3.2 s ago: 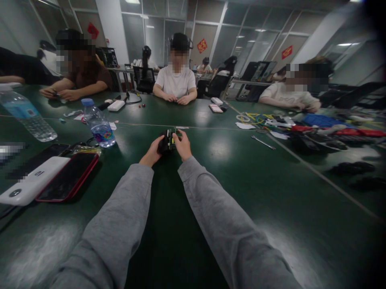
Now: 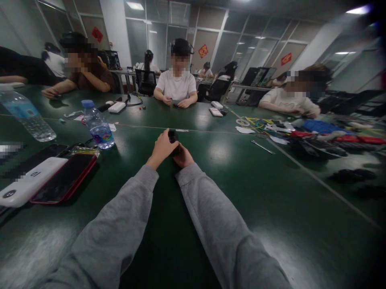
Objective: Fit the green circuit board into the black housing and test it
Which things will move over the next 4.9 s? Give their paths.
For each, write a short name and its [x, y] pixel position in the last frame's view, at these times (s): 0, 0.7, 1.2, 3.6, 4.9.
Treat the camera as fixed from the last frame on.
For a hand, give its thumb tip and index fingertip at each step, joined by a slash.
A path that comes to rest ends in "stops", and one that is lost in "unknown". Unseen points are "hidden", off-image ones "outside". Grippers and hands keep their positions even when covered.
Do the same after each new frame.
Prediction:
black housing: [173, 140] [160, 140] hidden [162, 146] [164, 146]
left hand: [178, 144]/[172, 131] [158, 134]/[160, 135] unknown

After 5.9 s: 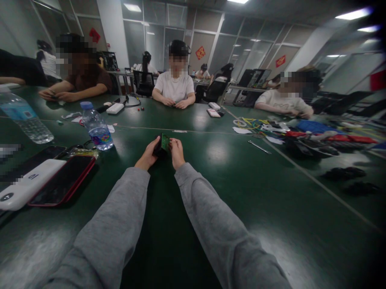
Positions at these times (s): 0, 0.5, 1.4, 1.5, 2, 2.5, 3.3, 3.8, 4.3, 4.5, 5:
black housing: [160, 147] [160, 143] [166, 135] [163, 136] [161, 145] [162, 147] [163, 146] [164, 147] [157, 148] [158, 145] [161, 145]
green circuit board: [165, 144] [165, 143] [175, 147] [175, 147] [176, 146] [177, 148] [175, 148] [173, 146] [160, 143] [159, 142] [165, 144]
left hand: [161, 138]/[162, 138] [166, 143]/[161, 136] [171, 132]/[166, 123] [168, 131]/[164, 125] [159, 136]/[166, 139] [161, 139]/[163, 139] [165, 140]/[162, 137] [166, 141]/[163, 138] [156, 138]/[163, 138] [158, 139]/[164, 137] [167, 144]/[162, 138]

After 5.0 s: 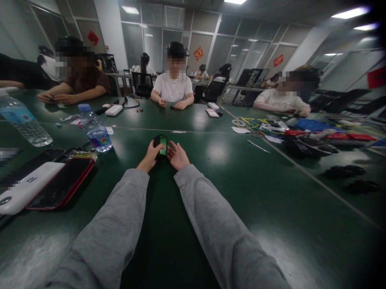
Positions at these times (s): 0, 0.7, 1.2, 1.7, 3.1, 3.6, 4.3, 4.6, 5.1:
black housing: [160, 146] [169, 145] [171, 144] [158, 141] [159, 148] stops
green circuit board: [163, 145] hidden hidden [173, 147] [173, 148] [173, 148] [170, 145] [168, 146] [164, 146]
left hand: [165, 145]/[161, 139] [172, 144]/[167, 132] [173, 148]/[173, 133] [154, 136]/[159, 134] [156, 137]/[164, 141] [157, 137]/[164, 139] [159, 140]/[161, 141] stops
right hand: [177, 143]/[172, 142] [176, 144]/[169, 142] [176, 144]/[171, 142] [178, 145]/[171, 141] [177, 145]/[170, 140] [176, 144]/[170, 140] [173, 140]/[173, 140] [169, 140]/[171, 137] [168, 140]/[171, 138]

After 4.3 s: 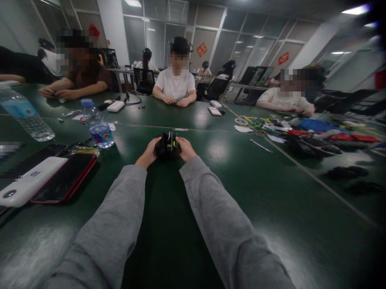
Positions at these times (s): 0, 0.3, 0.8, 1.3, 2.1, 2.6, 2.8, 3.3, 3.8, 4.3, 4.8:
black housing: [162, 145] [162, 146] [162, 146] [157, 146] [159, 146] [159, 143] [159, 142] [165, 145] [170, 144] [174, 144] [174, 144]
green circuit board: [173, 143] [170, 144] [167, 143] [159, 141] [162, 144] [163, 143] [165, 146] hidden hidden hidden hidden
left hand: [162, 138]/[164, 139] [164, 138]/[164, 137] [163, 138]/[165, 138] [155, 136]/[163, 137] [163, 144]/[161, 137] [165, 143]/[158, 136] [167, 140]/[160, 135] [162, 140]/[161, 133] [165, 139]/[165, 131] [170, 142]/[172, 133] [174, 141]/[174, 135]

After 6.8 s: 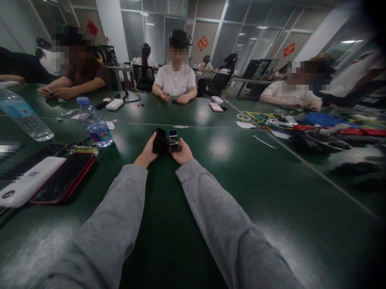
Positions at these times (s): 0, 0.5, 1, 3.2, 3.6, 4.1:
green circuit board: [174, 141] [174, 141] [174, 140] [160, 137] [155, 136] [162, 139]
left hand: [158, 132]/[166, 135] [161, 135]/[162, 137] [163, 135]/[162, 135] [151, 133]/[159, 133] [149, 133]/[158, 133] [157, 136]/[162, 136]

